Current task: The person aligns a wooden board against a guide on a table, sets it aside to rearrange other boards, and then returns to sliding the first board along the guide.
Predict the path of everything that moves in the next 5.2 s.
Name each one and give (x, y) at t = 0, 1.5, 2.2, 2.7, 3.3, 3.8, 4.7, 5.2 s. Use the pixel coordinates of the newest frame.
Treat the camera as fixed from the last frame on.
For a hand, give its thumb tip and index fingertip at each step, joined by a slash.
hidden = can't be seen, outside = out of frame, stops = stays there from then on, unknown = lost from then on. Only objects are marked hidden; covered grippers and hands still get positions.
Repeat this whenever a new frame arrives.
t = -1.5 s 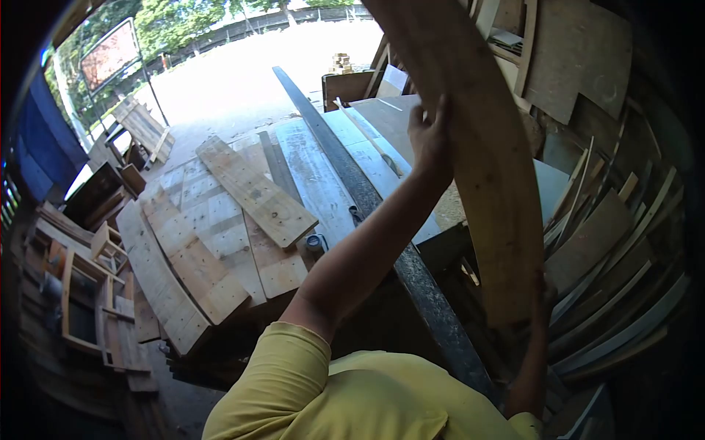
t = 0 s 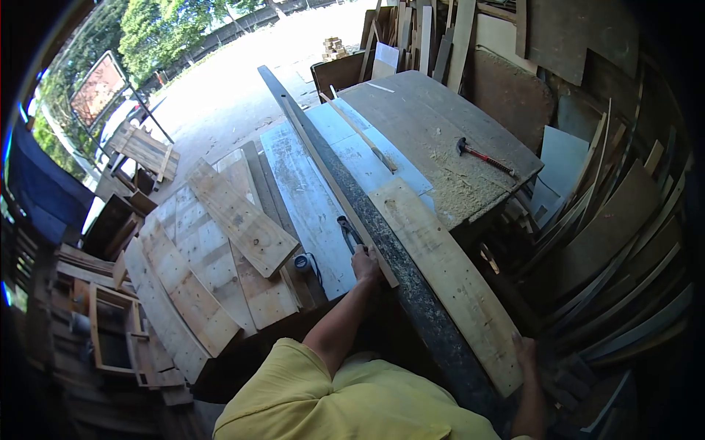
wide pale wooden board: (449, 280) (427, 252) (420, 243) (409, 220) (399, 208) (396, 199) (399, 199) (384, 189)
left hand: (369, 244)/(367, 250) (416, 245)/(410, 224) unknown
right hand: (516, 335)/(519, 345) (492, 308)/(498, 321) (481, 298)/(489, 310) (475, 283)/(483, 298) (462, 264)/(472, 281) (451, 250)/(462, 266) (457, 259)/(462, 259) (448, 248)/(453, 250)

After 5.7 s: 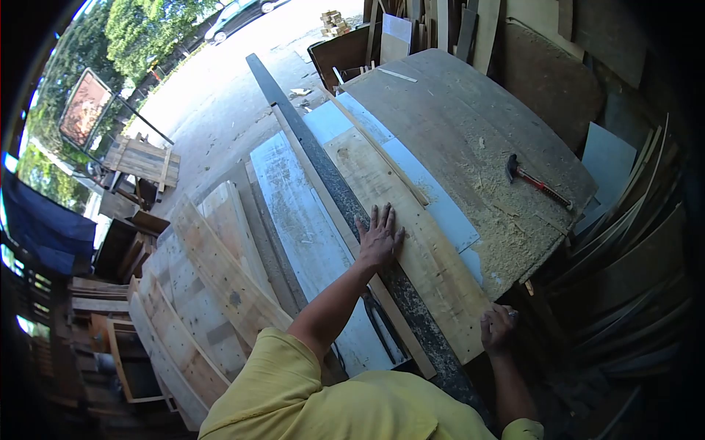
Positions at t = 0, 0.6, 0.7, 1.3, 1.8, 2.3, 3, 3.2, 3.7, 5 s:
wide pale wooden board: (412, 233) (398, 214) (395, 211) (382, 199) (382, 195) (385, 202) (378, 189) (374, 182) (368, 173) (355, 158)
right hand: (483, 316)/(487, 316) (470, 295)/(474, 296) (467, 292)/(472, 293) (455, 271)/(460, 272) (455, 263)/(461, 258) (455, 306)/(462, 301) (437, 303)/(439, 300) (433, 296)/(435, 292) (424, 281)/(427, 280) (401, 250)/(405, 248)

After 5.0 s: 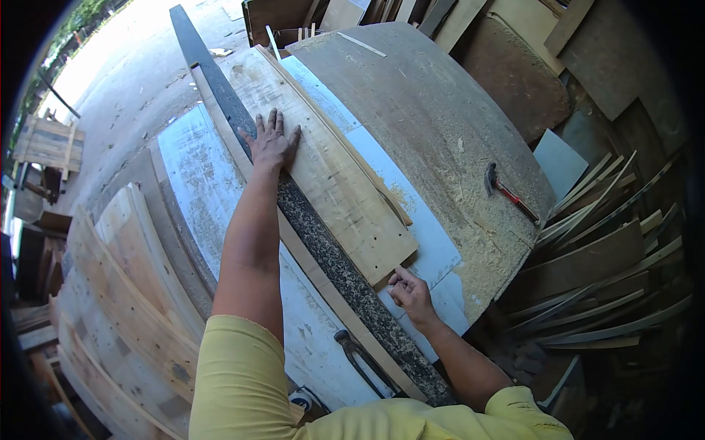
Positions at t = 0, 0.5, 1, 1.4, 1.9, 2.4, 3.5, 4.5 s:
wide pale wooden board: (317, 156) (308, 151) (306, 142) (297, 134) (283, 108) (273, 95) (562, 284) (546, 301)
right hand: (388, 288)/(391, 285) (380, 278)/(382, 273) (370, 269)/(372, 260) (360, 256)/(361, 249) (321, 206)/(323, 208) (323, 138)/(323, 147) (603, 375)/(598, 356) (609, 361)/(602, 347)

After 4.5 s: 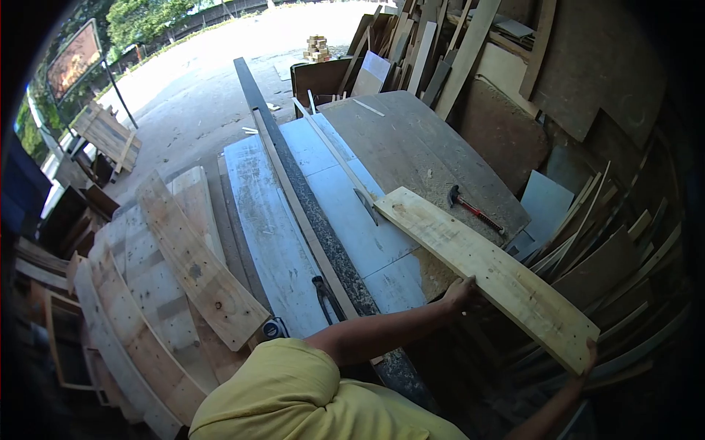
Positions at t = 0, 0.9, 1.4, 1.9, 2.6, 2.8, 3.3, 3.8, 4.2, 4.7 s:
wide pale wooden board: (490, 269) (514, 238) (597, 204) (490, 247) (456, 312) (439, 328) (420, 333) (415, 327) (411, 318) (400, 304)
long narrow wooden strip: (304, 227) (304, 227) (304, 227) (296, 224) (368, 286) (386, 300) (408, 356) hidden hidden hidden
left hand: (475, 277)/(478, 284) (508, 236)/(507, 189) (597, 203)/(587, 183) (340, 221)/(311, 209) (392, 311)/(391, 314) (419, 363)/(418, 374) (437, 388)/(433, 399) (358, 267)/(353, 248) stops
right hand: (591, 339)/(581, 329) (607, 312)/(615, 291) (591, 316)/(600, 298) (520, 330)/(518, 331) (489, 351)/(488, 358) (477, 355)/(481, 366) (459, 358)/(465, 359) (453, 356)/(459, 358) (450, 350)/(456, 355) (441, 335)/(448, 342)

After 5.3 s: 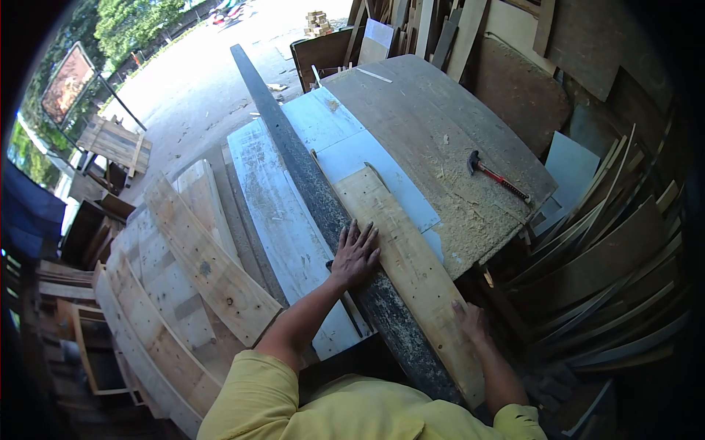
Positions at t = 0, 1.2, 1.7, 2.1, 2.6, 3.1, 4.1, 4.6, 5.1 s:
wide pale wooden board: (413, 275) (424, 283) (418, 271) (410, 262) (405, 252) (397, 239) (390, 233) (380, 218) (371, 207)
right hand: (454, 303)/(464, 311) (483, 344)/(487, 350) (476, 330)/(480, 338) (469, 321)/(475, 329) (462, 309)/(468, 319) (452, 295)/(459, 306) (450, 302)/(453, 296) (438, 287)/(442, 278) (425, 271)/(429, 261)

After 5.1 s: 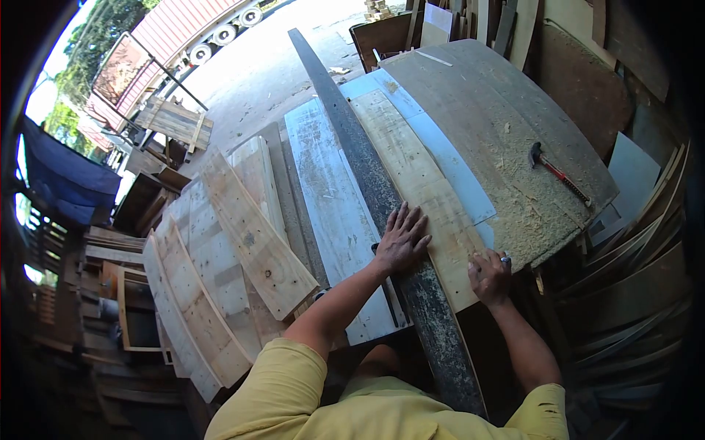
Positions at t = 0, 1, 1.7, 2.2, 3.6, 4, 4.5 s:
wide pale wooden board: (423, 191) (406, 166) (397, 149) (403, 148) (386, 131) (383, 126) (380, 122)
left hand: (427, 237)/(423, 215) (427, 236)/(424, 213) (427, 236)/(424, 213) (408, 176)/(400, 163) (395, 141)/(388, 132) (392, 136)/(385, 127) unknown
right hand: (472, 267)/(478, 256) (453, 231)/(459, 221) (443, 208)/(449, 200) (447, 248)/(462, 244) (423, 214)/(429, 219) (419, 205)/(424, 211) (416, 198)/(420, 203)

